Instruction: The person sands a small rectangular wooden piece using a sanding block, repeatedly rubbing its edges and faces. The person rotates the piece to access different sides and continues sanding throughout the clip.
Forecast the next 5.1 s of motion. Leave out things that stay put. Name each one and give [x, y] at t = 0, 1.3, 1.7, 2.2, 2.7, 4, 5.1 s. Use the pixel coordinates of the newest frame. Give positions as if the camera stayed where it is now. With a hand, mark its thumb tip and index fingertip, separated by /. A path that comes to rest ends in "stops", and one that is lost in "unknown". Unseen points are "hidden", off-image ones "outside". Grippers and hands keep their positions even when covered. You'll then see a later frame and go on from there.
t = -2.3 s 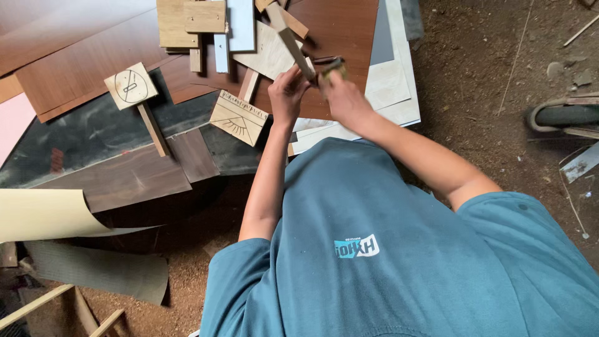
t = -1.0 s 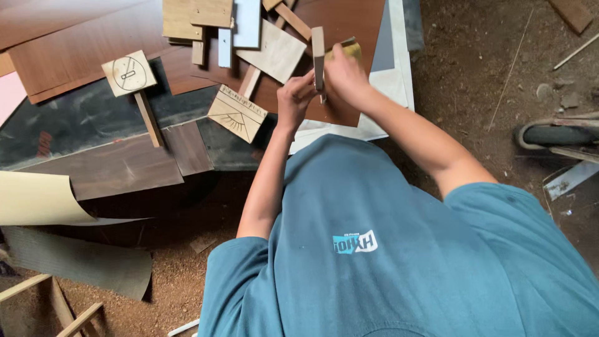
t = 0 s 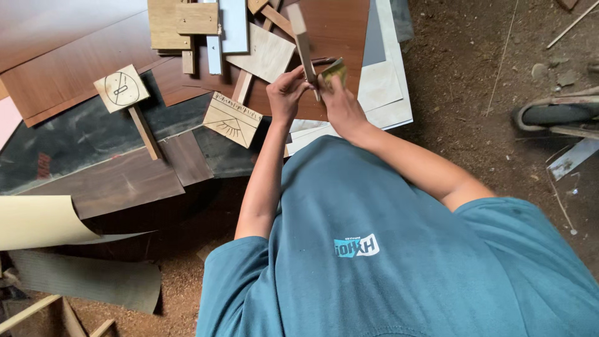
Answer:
folded yellow-backed sandpaper: [333, 73] [339, 64] [343, 87] [335, 76] [334, 71] [339, 92] [331, 55]
right hand: [328, 95]/[315, 74] [325, 98]/[317, 75] [340, 104]/[324, 80] [328, 104]/[314, 78] [315, 93]/[309, 81] [337, 63]/[323, 41] [319, 78]/[304, 65]

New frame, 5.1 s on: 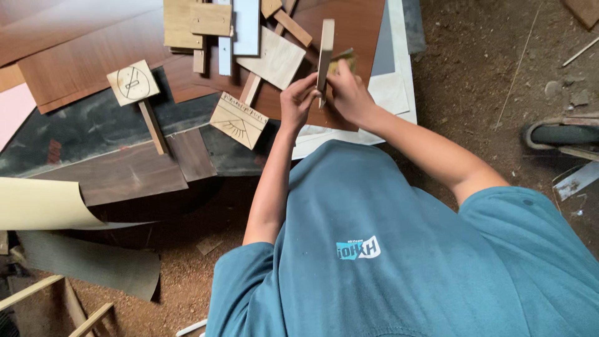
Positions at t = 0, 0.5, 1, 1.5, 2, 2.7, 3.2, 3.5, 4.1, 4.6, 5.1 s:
wooden sign with stick handle: [323, 69] [318, 65] [319, 66] [312, 64] [315, 68] [311, 66] [305, 71] [312, 70] [317, 64] [310, 65] [304, 58]
folded yellow-backed sandpaper: [343, 62] [338, 56] [341, 44] [334, 70] [337, 69] [343, 73] [369, 75] [378, 69] [331, 71] [330, 65] [331, 50]
left hand: [319, 90]/[318, 73] [317, 89]/[314, 70] [318, 89]/[314, 71] [316, 83]/[311, 68] [317, 84]/[310, 71] [309, 83]/[305, 67] [286, 65]/[297, 51] [298, 68]/[304, 52] [320, 85]/[314, 68] [316, 84]/[311, 71] [305, 78]/[303, 64]
right hand: [330, 85]/[315, 71] [342, 81]/[320, 67] [338, 78]/[325, 67] [333, 97]/[320, 73] [334, 97]/[325, 78] [350, 80]/[338, 69] [387, 79]/[389, 88] [405, 66]/[403, 75] [339, 87]/[334, 76] [333, 91]/[325, 70] [335, 81]/[322, 60]

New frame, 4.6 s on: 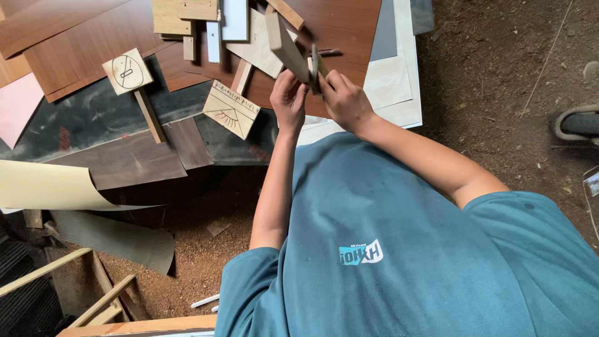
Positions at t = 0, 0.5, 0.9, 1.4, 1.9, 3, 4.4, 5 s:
wooden sign with stick handle: [298, 64] [291, 56] [284, 59] [283, 56] [279, 50] [294, 56] [291, 52] [287, 61]
folded yellow-backed sandpaper: [317, 66] [319, 48] [328, 31] [314, 30] [314, 37] [320, 45] [314, 44] [324, 69]
left hand: [304, 84]/[299, 70] [292, 78]/[289, 63] [285, 74]/[284, 64] [286, 75]/[285, 64] [281, 71]/[280, 57] [288, 71]/[288, 58] [290, 72]/[289, 64] [291, 79]/[287, 58]
right hand: [322, 93]/[312, 72] [324, 81]/[309, 60] [328, 48]/[316, 32] [321, 60]/[307, 41] [310, 56]/[303, 46] [323, 71]/[305, 49] [314, 76]/[301, 47] [333, 64]/[325, 52]

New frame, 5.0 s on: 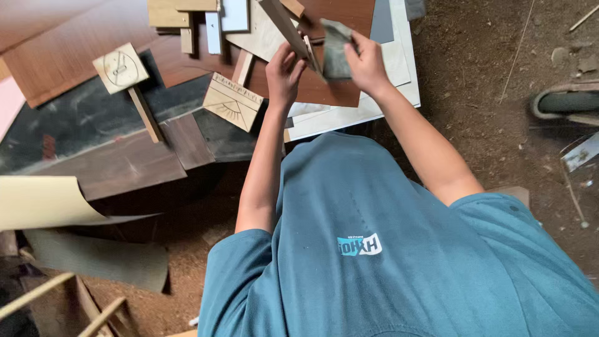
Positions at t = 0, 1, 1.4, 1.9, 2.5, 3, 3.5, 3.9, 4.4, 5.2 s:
wooden sign with stick handle: [299, 44] [308, 44] [309, 47] [305, 44] [305, 46] [303, 41] [308, 44] [312, 59] [307, 59] [306, 64]
folded yellow-backed sandpaper: [336, 49] [339, 58] [336, 40] [336, 46] [329, 38] [329, 40] [329, 45] [329, 33] [320, 24] [317, 20]
left hand: [303, 62]/[299, 40] [313, 61]/[312, 45] [313, 62]/[311, 41] [310, 57]/[306, 36] [309, 58]/[306, 36] [309, 59]/[305, 37] [308, 49]/[303, 24] [317, 43]/[308, 19] [308, 37]/[301, 13] [302, 34]/[300, 8]
right hand: [345, 44]/[337, 32] [330, 84]/[324, 74] [327, 74]/[330, 66] [326, 75]/[325, 70] [330, 76]/[329, 70] [325, 73]/[328, 69] [344, 64]/[326, 39] [336, 67]/[331, 66] [329, 62]/[323, 62] [330, 59]/[317, 54]

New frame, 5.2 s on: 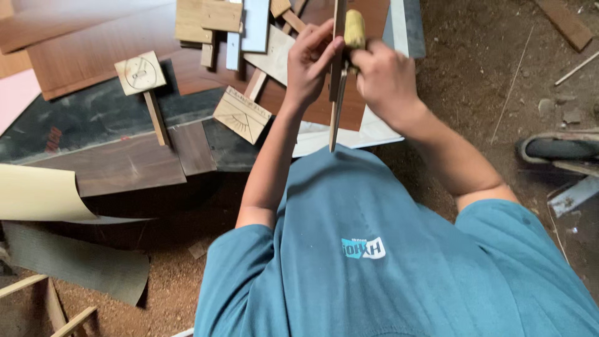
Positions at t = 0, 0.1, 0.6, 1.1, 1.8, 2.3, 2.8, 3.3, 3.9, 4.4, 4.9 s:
wooden sign with stick handle: [337, 70] [336, 72] [342, 59] [384, 66] [382, 82] [361, 72] [360, 72] [360, 65] [383, 58] [378, 64] [368, 68]
folded yellow-backed sandpaper: [354, 32] [354, 39] [365, 26] [430, 45] [430, 48] [398, 21] [385, 21] [402, 30] [415, 15] [411, 16] [396, 52]
left hand: [338, 42]/[339, 20] [338, 40]/[338, 18] [347, 30]/[348, 5] [400, 46]/[411, 20] [403, 51]/[413, 22] [374, 24]/outside [352, 23]/outside [351, 21]/[364, 2] [390, 49]/[390, 13] [384, 46]/[384, 13] [357, 53]/[372, 36]
right hand: [360, 67]/[349, 62] [362, 68]/[350, 58] [366, 64]/[357, 56] [405, 90]/[398, 88] [409, 90]/[405, 94] [384, 67]/[389, 68] [395, 46]/[380, 39] [407, 57]/[402, 38] [396, 54]/[408, 69] [394, 60]/[396, 59] [413, 48]/[399, 33]

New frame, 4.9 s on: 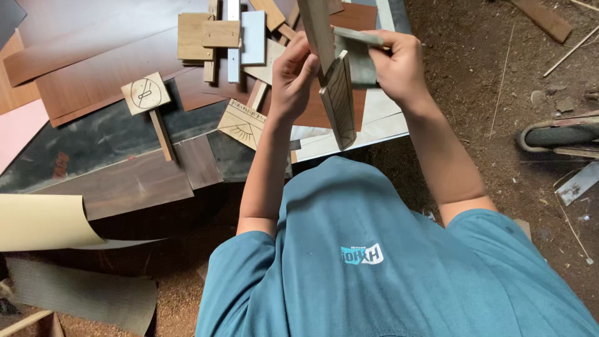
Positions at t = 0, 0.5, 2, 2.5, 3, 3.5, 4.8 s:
wooden sign with stick handle: [330, 70] [337, 67] [344, 70] [361, 75] [346, 76] [320, 82] [297, 44]
folded yellow-backed sandpaper: [358, 54] [360, 33] [362, 40] [387, 58] [373, 62] [344, 41] [354, 60]
left hand: [318, 58]/[330, 42] [336, 62]/[335, 32] [347, 68]/[342, 35] [358, 79]/[365, 47] [350, 77]/[349, 41] [320, 50]/[310, 22] [292, 60]/[298, 35]
right hand: [372, 49]/[357, 37] [345, 62]/[356, 63] [353, 77]/[353, 67] [371, 95]/[373, 96] [357, 108]/[361, 108] [351, 89]/[351, 85] [364, 60]/[357, 46]

